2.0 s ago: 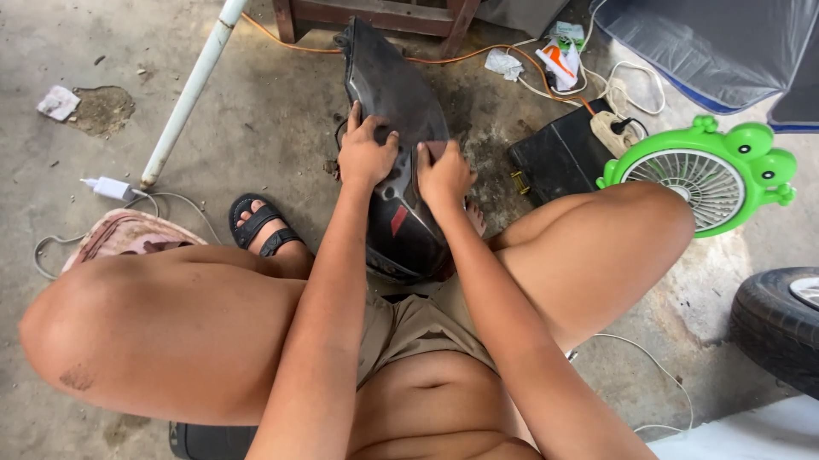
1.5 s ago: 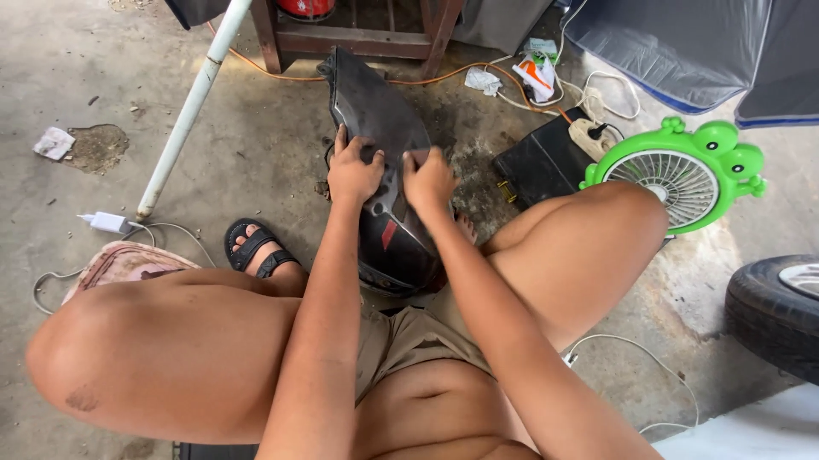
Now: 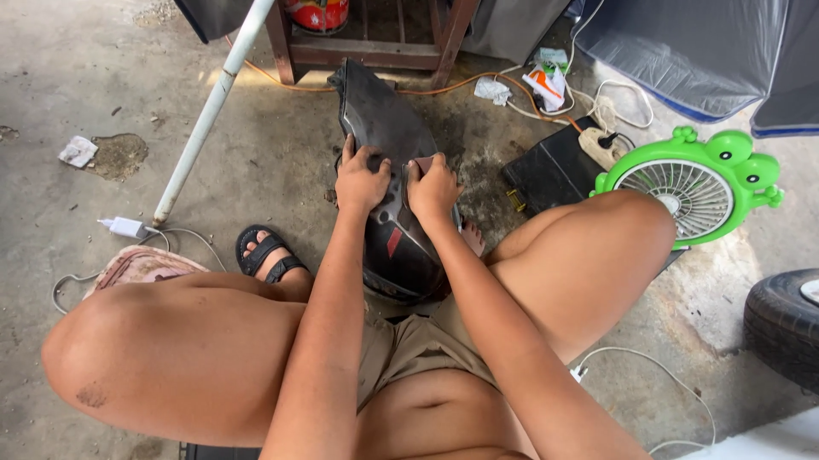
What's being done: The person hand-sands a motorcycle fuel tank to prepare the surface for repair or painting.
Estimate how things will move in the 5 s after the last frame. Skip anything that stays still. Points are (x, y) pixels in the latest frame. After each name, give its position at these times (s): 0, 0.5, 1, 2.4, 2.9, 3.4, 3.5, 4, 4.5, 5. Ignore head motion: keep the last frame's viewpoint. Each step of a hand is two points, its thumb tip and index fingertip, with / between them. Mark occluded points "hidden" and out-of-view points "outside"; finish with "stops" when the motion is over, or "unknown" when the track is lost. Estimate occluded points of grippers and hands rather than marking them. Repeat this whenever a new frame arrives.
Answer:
reddish-brown sandpaper: (424, 166) (421, 173) (419, 194) (427, 189) (428, 175) (432, 162) (433, 171) (429, 180) (426, 192) (422, 194)
right hand: (411, 164)/(429, 163) (407, 174)/(424, 174) (406, 185)/(422, 186) (417, 181)/(433, 185) (417, 173)/(429, 178) (419, 166)/(431, 172) (420, 167)/(433, 173) (416, 181)/(427, 185) (414, 189)/(427, 191) (411, 186)/(426, 189)

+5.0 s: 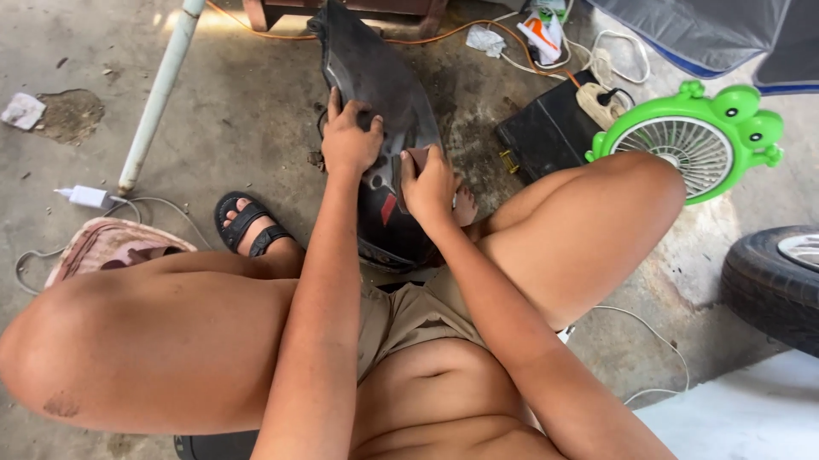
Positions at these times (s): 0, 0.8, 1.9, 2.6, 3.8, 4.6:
reddish-brown sandpaper: (417, 157) (418, 136) (410, 139) (414, 146) (419, 126) (418, 125)
right hand: (405, 149)/(421, 152) (405, 137)/(421, 139) (399, 136)/(415, 138) (402, 144)/(421, 143) (407, 123)/(423, 125) (404, 128)/(421, 131)

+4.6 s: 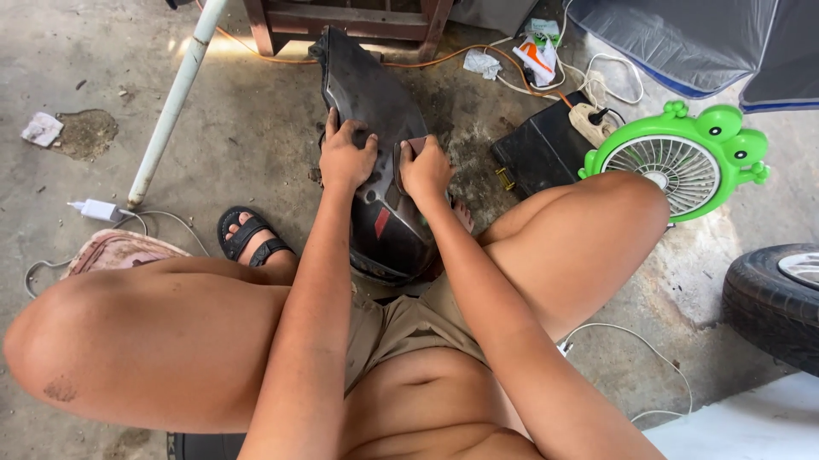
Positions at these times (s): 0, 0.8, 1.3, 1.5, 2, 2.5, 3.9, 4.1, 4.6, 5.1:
reddish-brown sandpaper: (416, 146) (409, 164) (412, 144) (409, 161) (403, 174) (404, 166) (416, 155) (416, 152) (407, 166) (408, 164)
right hand: (403, 148)/(419, 151) (395, 158)/(411, 162) (400, 146)/(416, 149) (397, 159)/(412, 163) (390, 166)/(408, 169) (391, 163)/(408, 166) (403, 148)/(416, 156) (401, 149)/(415, 157) (395, 156)/(411, 162) (396, 155)/(412, 160)

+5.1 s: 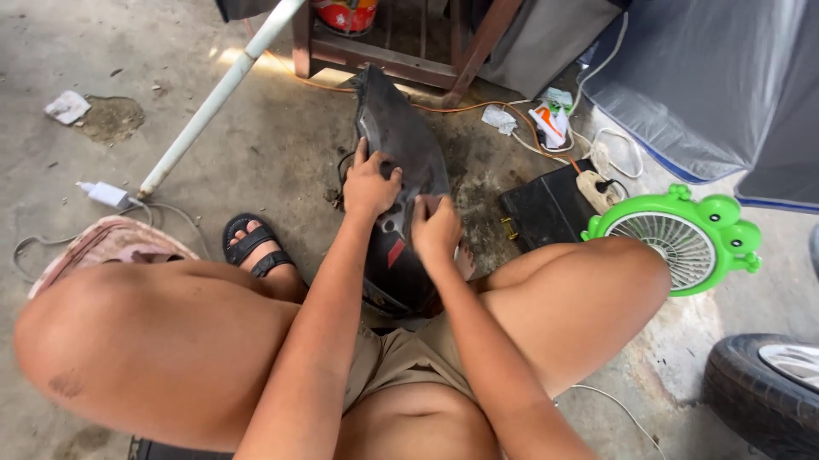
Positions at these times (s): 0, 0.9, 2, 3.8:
reddish-brown sandpaper: (430, 204) (435, 186) (455, 171) (445, 197)
left hand: (397, 172)/(390, 161) (393, 172)/(387, 162) (393, 177)/(388, 167) (370, 160)/(371, 158)
right hand: (421, 195)/(433, 202) (424, 184)/(435, 191) (477, 174)/(479, 184) (465, 202)/(465, 195)

